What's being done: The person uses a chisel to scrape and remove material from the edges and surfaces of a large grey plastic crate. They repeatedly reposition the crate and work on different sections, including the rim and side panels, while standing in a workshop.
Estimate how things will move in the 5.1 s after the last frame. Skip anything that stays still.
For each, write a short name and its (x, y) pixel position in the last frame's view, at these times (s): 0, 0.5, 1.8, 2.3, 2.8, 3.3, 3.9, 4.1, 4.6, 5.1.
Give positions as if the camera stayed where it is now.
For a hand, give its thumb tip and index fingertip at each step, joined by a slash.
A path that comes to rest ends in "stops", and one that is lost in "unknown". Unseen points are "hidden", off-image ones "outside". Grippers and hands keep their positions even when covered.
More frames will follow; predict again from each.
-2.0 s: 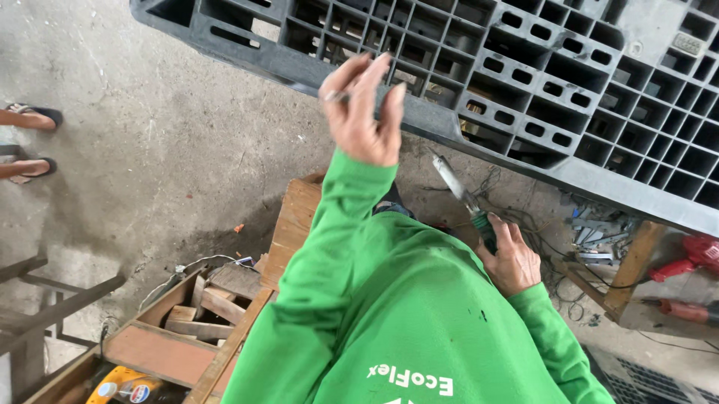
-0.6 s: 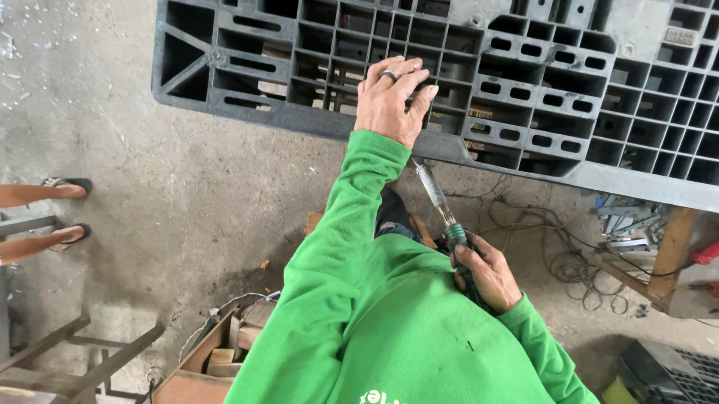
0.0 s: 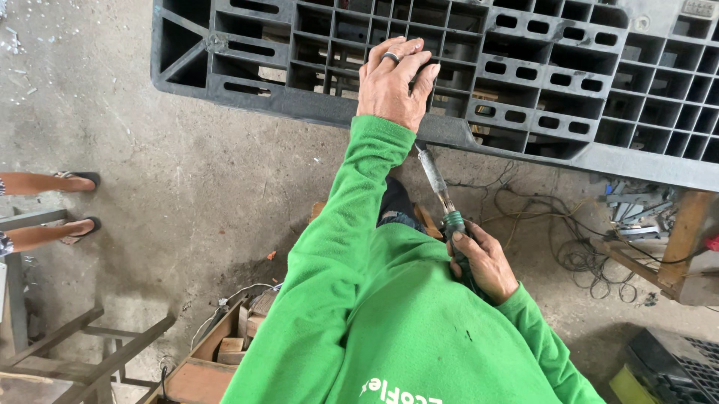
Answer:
right hand: (457, 236)/(447, 229) (453, 237)/(445, 225) (465, 251)/(469, 228) (450, 242)/(456, 219) (443, 239)/(451, 214) (444, 240)/(450, 217) (446, 240)/(451, 217) (448, 239)/(455, 215) (445, 240)/(450, 217) (443, 242)/(450, 219)

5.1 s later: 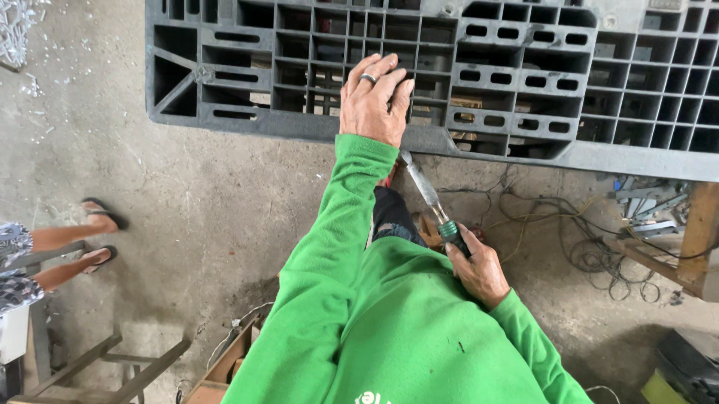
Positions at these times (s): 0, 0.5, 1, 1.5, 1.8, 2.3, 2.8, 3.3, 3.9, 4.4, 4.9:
right hand: (450, 249)/(455, 225) (448, 243)/(452, 219) (446, 242)/(450, 220) (441, 244)/(444, 225) (439, 247)/(444, 227) (427, 241)/(433, 220) (433, 244)/(441, 223) (432, 245)/(442, 224) (433, 245)/(442, 225) (444, 246)/(453, 227) (438, 241)/(445, 223)

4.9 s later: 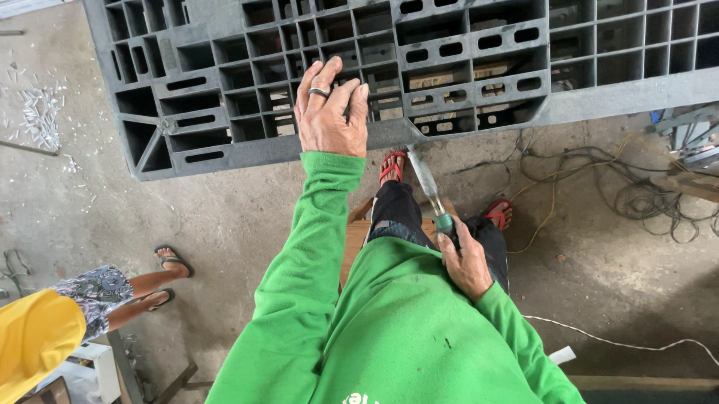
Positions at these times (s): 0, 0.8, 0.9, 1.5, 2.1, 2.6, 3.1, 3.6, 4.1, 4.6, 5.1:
green-handled metal chisel tool: (437, 204) (436, 210) (442, 207) (433, 209) (488, 215) (491, 212) (475, 209) (441, 214) (434, 200) (474, 208) hidden
left hand: (363, 90)/(356, 84) (362, 90)/(355, 85) (362, 90)/(355, 86) (350, 93)/(332, 73) (398, 139)/(417, 148) (408, 159)/(409, 159) (411, 177)/(386, 149) (349, 203)/(343, 201) (359, 203)/(359, 197) (440, 146)/(437, 113) (452, 130)/(454, 105)
right hand: (442, 237)/(448, 216) (443, 240)/(447, 219) (445, 241)/(451, 221) (442, 241)/(446, 221) (498, 250)/(506, 228) (502, 245)/(509, 225) (490, 243)/(496, 223) (461, 247)/(465, 219) (447, 232)/(452, 207) (482, 231)/(487, 208) (516, 214)/(526, 194)

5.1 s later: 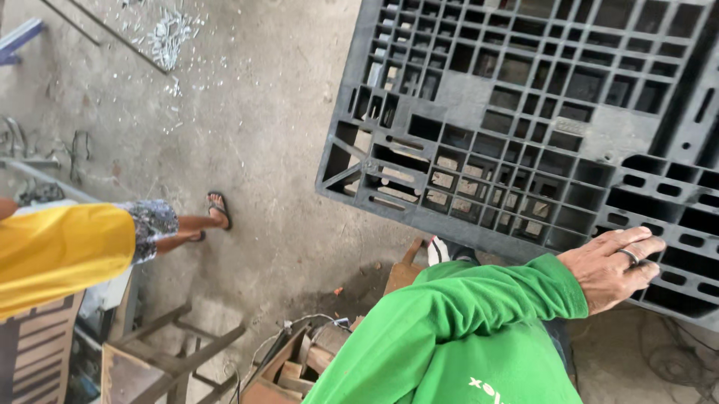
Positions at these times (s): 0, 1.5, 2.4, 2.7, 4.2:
green-handled metal chisel tool: hidden (420, 234) (611, 218) outside outside
left hand: (632, 279)/(653, 263) (296, 197)/(290, 186) (550, 153)/(539, 123) (591, 135)/(563, 96) outside
right hand: (604, 372)/(617, 359) (420, 271)/(433, 248) (603, 268)/(612, 249) outside outside

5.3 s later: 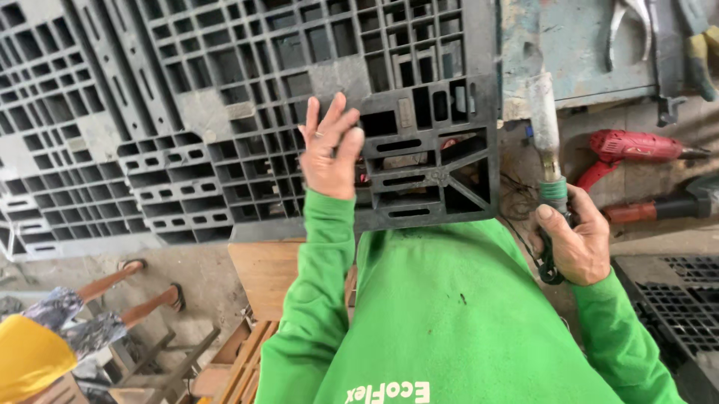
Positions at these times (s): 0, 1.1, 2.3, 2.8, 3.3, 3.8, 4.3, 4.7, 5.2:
large grey plastic pallet crate: (236, 107) (236, 107) (236, 107) (179, 70) outside outside outside outside outside
green-handled metal chisel tool: (548, 163) outside hidden hidden hidden outside stops
left hand: (357, 130)/(348, 106) (516, 51)/outside (270, 247)/(236, 262) (239, 253)/(231, 276) (182, 260)/(162, 282) (541, 37)/outside (544, 16)/outside outside (459, 104)/(429, 68)
right hand: (543, 208)/(545, 187) (642, 0)/outside unknown

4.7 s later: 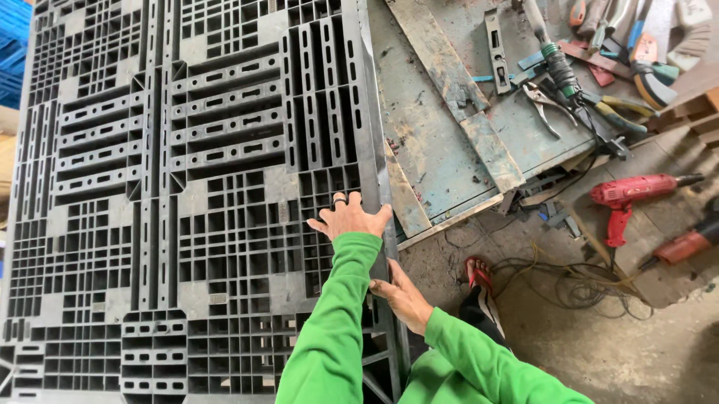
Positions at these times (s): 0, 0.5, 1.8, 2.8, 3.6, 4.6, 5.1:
large grey plastic pallet crate: (185, 168) (154, 193) outside outside (227, 336) (182, 356) (182, 356)
left hand: (385, 211)/(355, 199) (340, 296)/(313, 280) outside outside outside (356, 351)/(362, 345) (356, 323)/(359, 326)
right hand: (369, 283)/(373, 261) (314, 385)/(310, 349) (265, 311)/(273, 311) (310, 254)/(312, 251) (331, 365)/(336, 351) (336, 317)/(340, 316) (353, 322)/(353, 322)

